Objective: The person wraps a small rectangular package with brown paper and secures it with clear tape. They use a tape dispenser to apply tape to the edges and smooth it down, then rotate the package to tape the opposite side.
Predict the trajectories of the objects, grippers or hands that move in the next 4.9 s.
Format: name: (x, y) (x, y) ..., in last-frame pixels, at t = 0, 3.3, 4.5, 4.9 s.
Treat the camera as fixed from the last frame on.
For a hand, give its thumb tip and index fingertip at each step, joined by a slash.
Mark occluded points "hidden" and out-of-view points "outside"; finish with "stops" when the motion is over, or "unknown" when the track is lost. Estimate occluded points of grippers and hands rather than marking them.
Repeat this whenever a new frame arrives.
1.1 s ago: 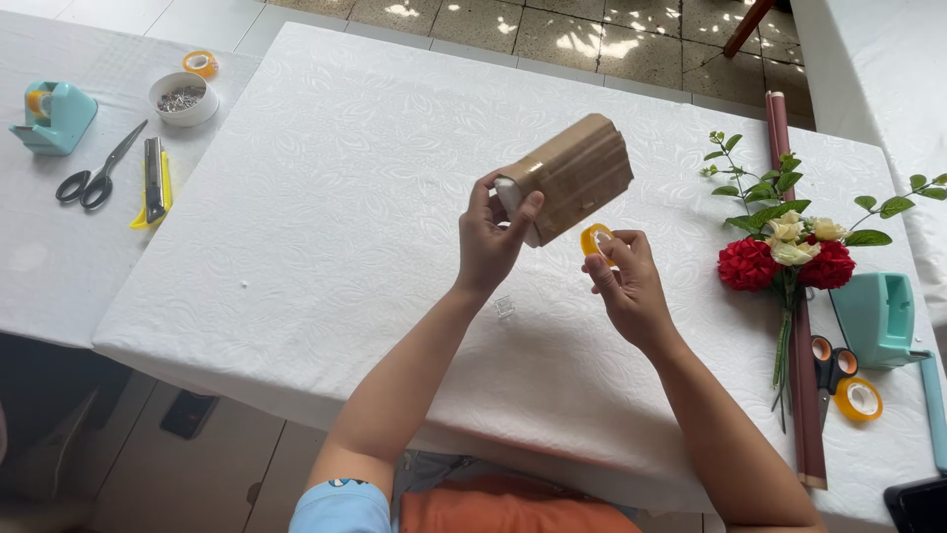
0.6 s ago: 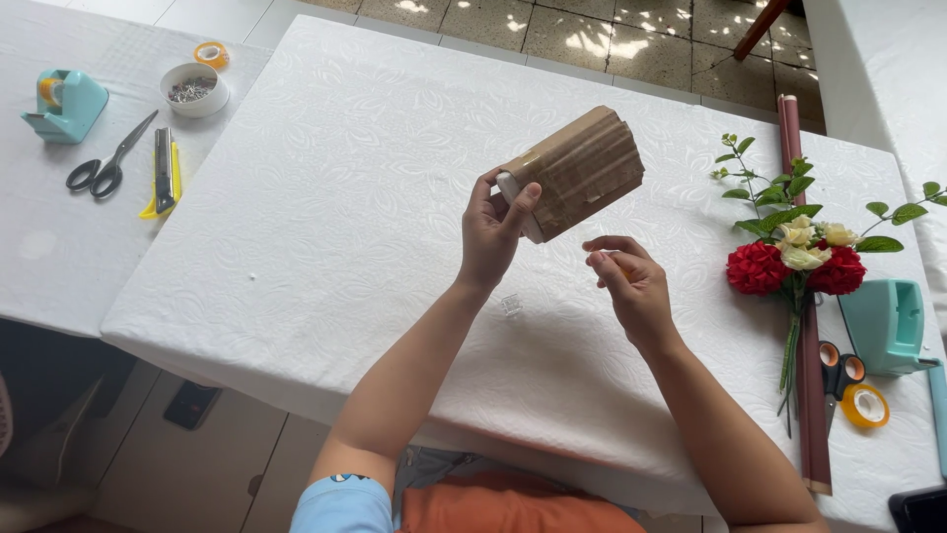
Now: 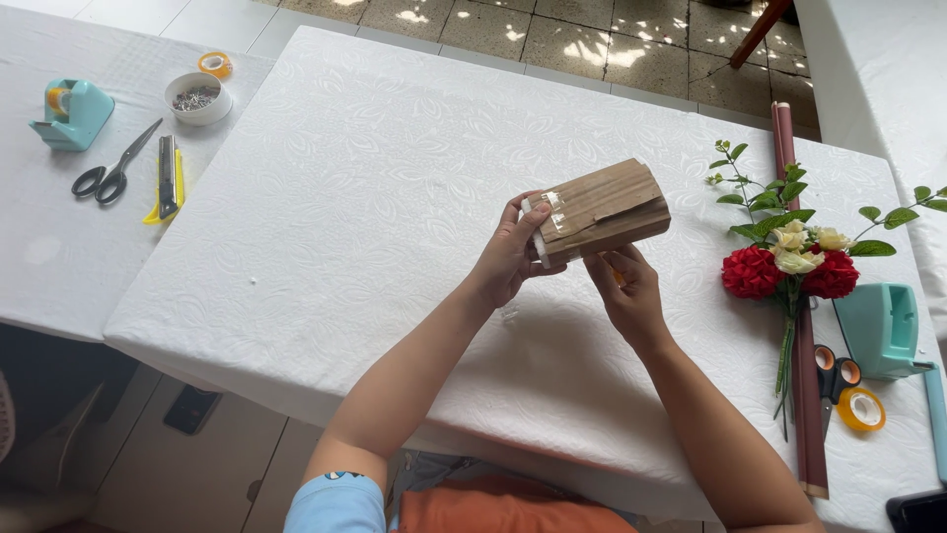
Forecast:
brown paper-wrapped package: (598, 212) (549, 173) (540, 170) (551, 180)
small yellow tape roll: (617, 275) (538, 244) (557, 268) (567, 275)
left hand: (543, 205)/(539, 194) (538, 206)/(491, 166) (527, 187)/(488, 154) (530, 189)/(496, 159)
right hand: (584, 254)/(593, 288) (813, 328)/(839, 290) (546, 240)/(541, 254) (556, 252)/(544, 231)

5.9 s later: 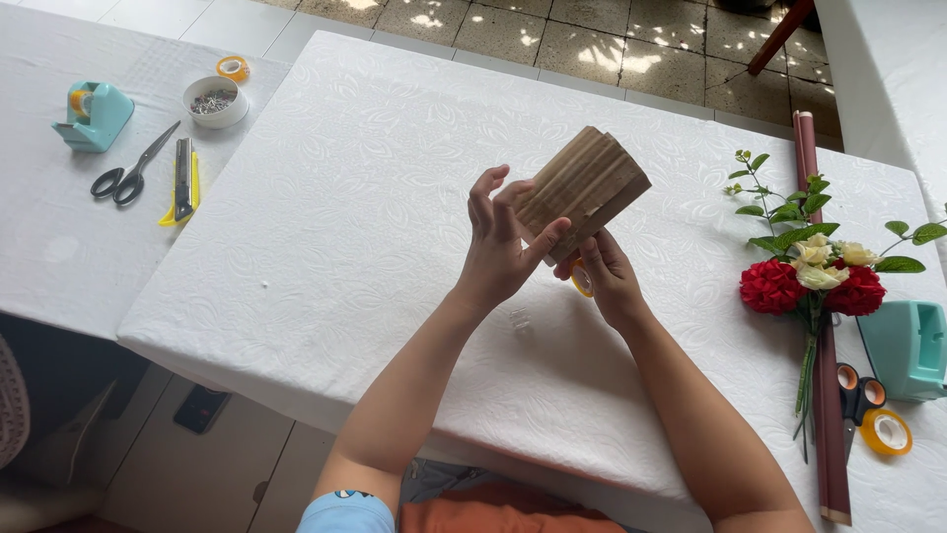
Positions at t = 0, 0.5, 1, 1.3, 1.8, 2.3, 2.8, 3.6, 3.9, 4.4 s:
brown paper-wrapped package: (582, 192) (578, 198) (575, 201) (564, 192) (559, 187) (561, 189) (574, 209) (578, 203) (572, 197) (561, 208)
small yellow tape roll: (584, 278) (585, 276) (574, 266) (567, 265) (563, 265) (557, 263) (565, 274) (574, 273) (575, 261) (580, 240)
left hand: (565, 229)/(535, 192) (556, 245)/(561, 200) (557, 226)/(528, 190) (542, 212)/(512, 186) (524, 201)/(509, 187) (523, 201)/(512, 190) (528, 193)/(517, 185) (547, 273)/(577, 224) (540, 243)/(566, 212) (534, 257)/(541, 217)
right hand: (590, 240)/(568, 245) (591, 235)/(566, 247) (585, 240)/(550, 249) (578, 241)/(547, 243) (567, 246)/(537, 250) (557, 241)/(536, 240) (565, 254)/(547, 241) (576, 244)/(559, 240) (580, 235)/(555, 241) (572, 248)/(594, 226)

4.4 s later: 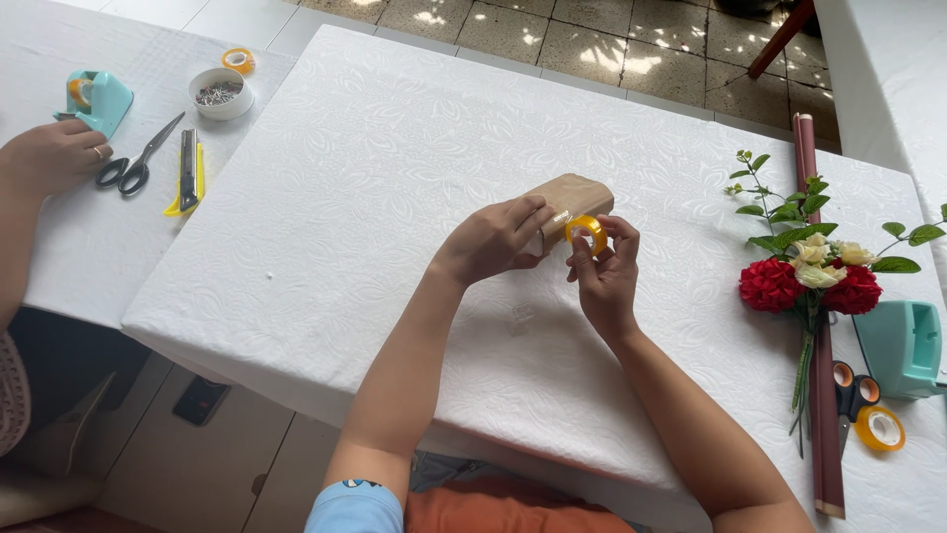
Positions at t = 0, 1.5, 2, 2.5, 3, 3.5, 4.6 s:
brown paper-wrapped package: (567, 204) (517, 159) (522, 161) (571, 184) (580, 205) (567, 197) (550, 190)
small yellow tape roll: (586, 235) (569, 246) (566, 248) (590, 239) (596, 240) (586, 228) (576, 249)
left hand: (539, 253)/(547, 213) (488, 166)/(473, 152) (486, 164)/(474, 154) (519, 185)/(520, 178) (557, 256)/(530, 221) (564, 230)/(534, 207) (518, 181)/(497, 182)
right hand: (578, 243)/(601, 222) (560, 248)/(556, 230) (562, 245)/(556, 226) (577, 240)/(584, 217) (581, 235)/(588, 219) (576, 236)/(606, 209) (561, 244)/(559, 220)

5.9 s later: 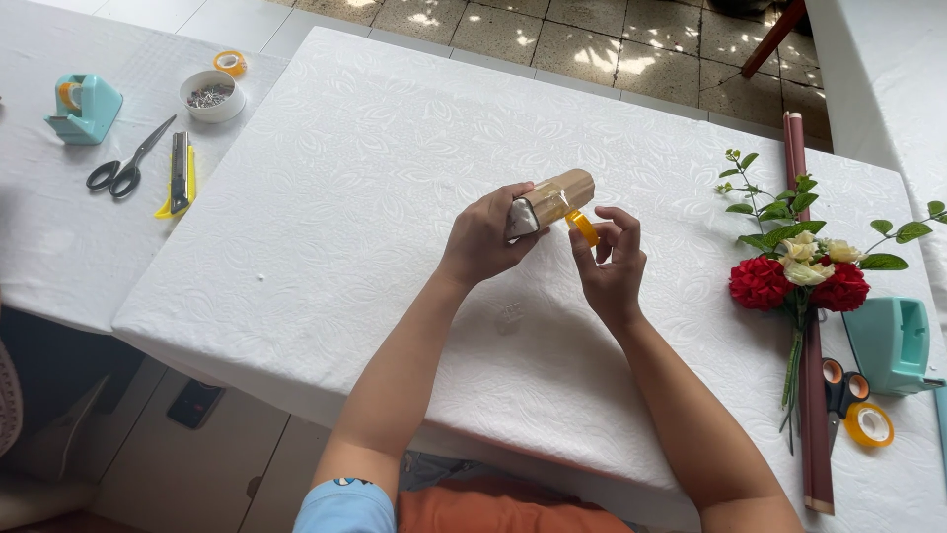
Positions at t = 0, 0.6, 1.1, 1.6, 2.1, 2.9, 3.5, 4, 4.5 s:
brown paper-wrapped package: (550, 203) (534, 183) (516, 176) (520, 176) (548, 202) (558, 208) (555, 209) (551, 210) (537, 187)
small yellow tape roll: (583, 228) (560, 241) (556, 257) (554, 257) (560, 265) (572, 254) (582, 240) (580, 236) (566, 244)
left hand: (539, 233)/(527, 192) (532, 202)/(503, 185) (505, 168)/(487, 171) (506, 166)/(491, 169) (536, 185)/(517, 183) (505, 260)/(523, 181) (531, 247)/(544, 188) (537, 239)/(540, 194) (537, 206)/(510, 181)
right hand: (574, 234)/(597, 214) (557, 240)/(576, 232) (537, 252)/(544, 244) (535, 251)/(540, 246) (546, 254)/(550, 253) (558, 246)/(563, 243) (573, 239)/(589, 226) (573, 235)/(584, 227) (558, 243)/(569, 230)

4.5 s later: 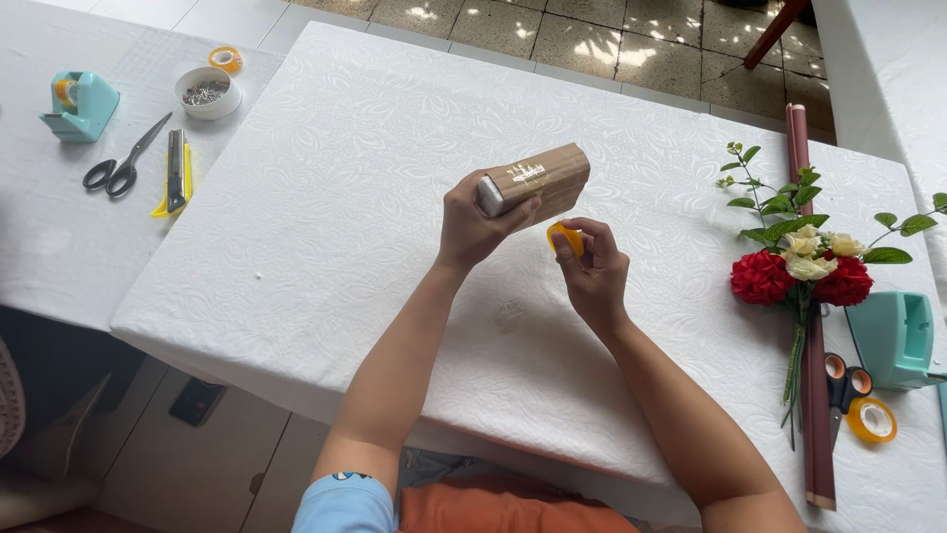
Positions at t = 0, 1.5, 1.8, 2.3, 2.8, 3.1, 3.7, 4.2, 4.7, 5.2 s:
brown paper-wrapped package: (536, 182) (544, 193) (557, 202) (549, 207) (556, 209) (542, 209) (531, 188) (506, 176) (509, 180) (509, 184)
small yellow tape roll: (565, 240) (569, 246) (570, 246) (572, 245) (574, 245) (581, 232) (571, 234) (558, 249) (551, 253) (546, 251)
left hand: (536, 201)/(508, 176) (517, 179)/(490, 171) (526, 192)/(502, 171) (524, 201)/(509, 163) (535, 252)/(567, 220) (534, 236)/(535, 207) (530, 209)/(500, 175) (503, 170)/(478, 169) (508, 168)/(484, 171) (510, 173)/(485, 174)
right hand: (557, 239)/(568, 226) (559, 242)/(563, 230) (573, 234)/(584, 222) (566, 240)/(559, 213) (561, 245)/(565, 213) (562, 237)/(586, 204) (568, 237)/(583, 226) (549, 249)/(553, 235) (545, 249)/(539, 237) (541, 246)/(536, 233)

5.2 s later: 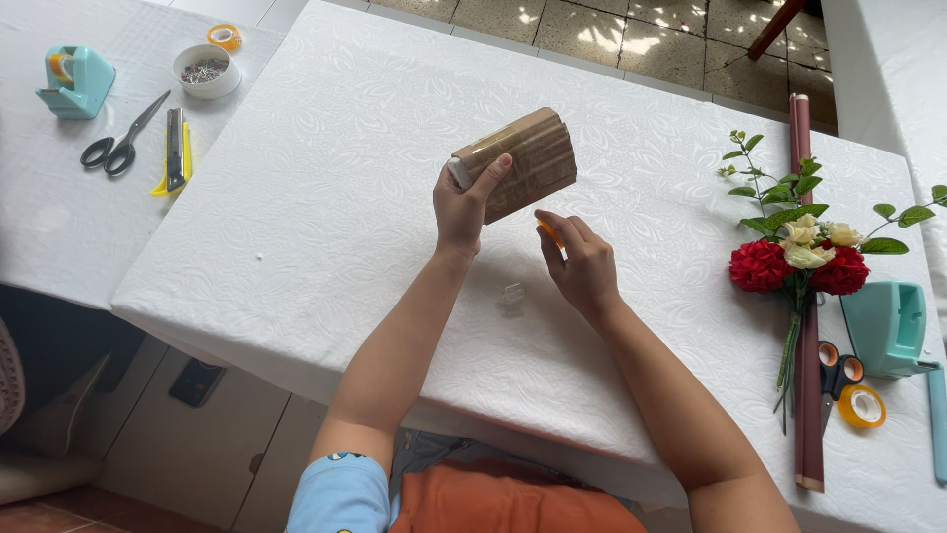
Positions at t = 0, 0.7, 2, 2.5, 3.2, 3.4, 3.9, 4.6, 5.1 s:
brown paper-wrapped package: (515, 164) (556, 179) (517, 190) (536, 190) (543, 176) (543, 175) (526, 164) (531, 174) (542, 188)
small yellow tape roll: (550, 232) (578, 230) (580, 214) (575, 213) (571, 211) (571, 212) (559, 221) (564, 228) (571, 231)
left hand: (517, 152)/(491, 154) (521, 171)/(499, 152) (523, 215)/(519, 157) (511, 223)/(521, 177) (533, 207)/(518, 167) (537, 204)/(517, 168) (522, 179)/(498, 160) (520, 154)/(508, 160) (525, 165)/(478, 160)
right hand: (545, 228)/(541, 215) (559, 222)/(583, 214) (586, 212)/(594, 193) (574, 218)/(586, 196) (572, 215)/(584, 202) (571, 214)/(581, 202) (554, 221)/(559, 210) (551, 222)/(554, 200) (553, 223)/(569, 201)

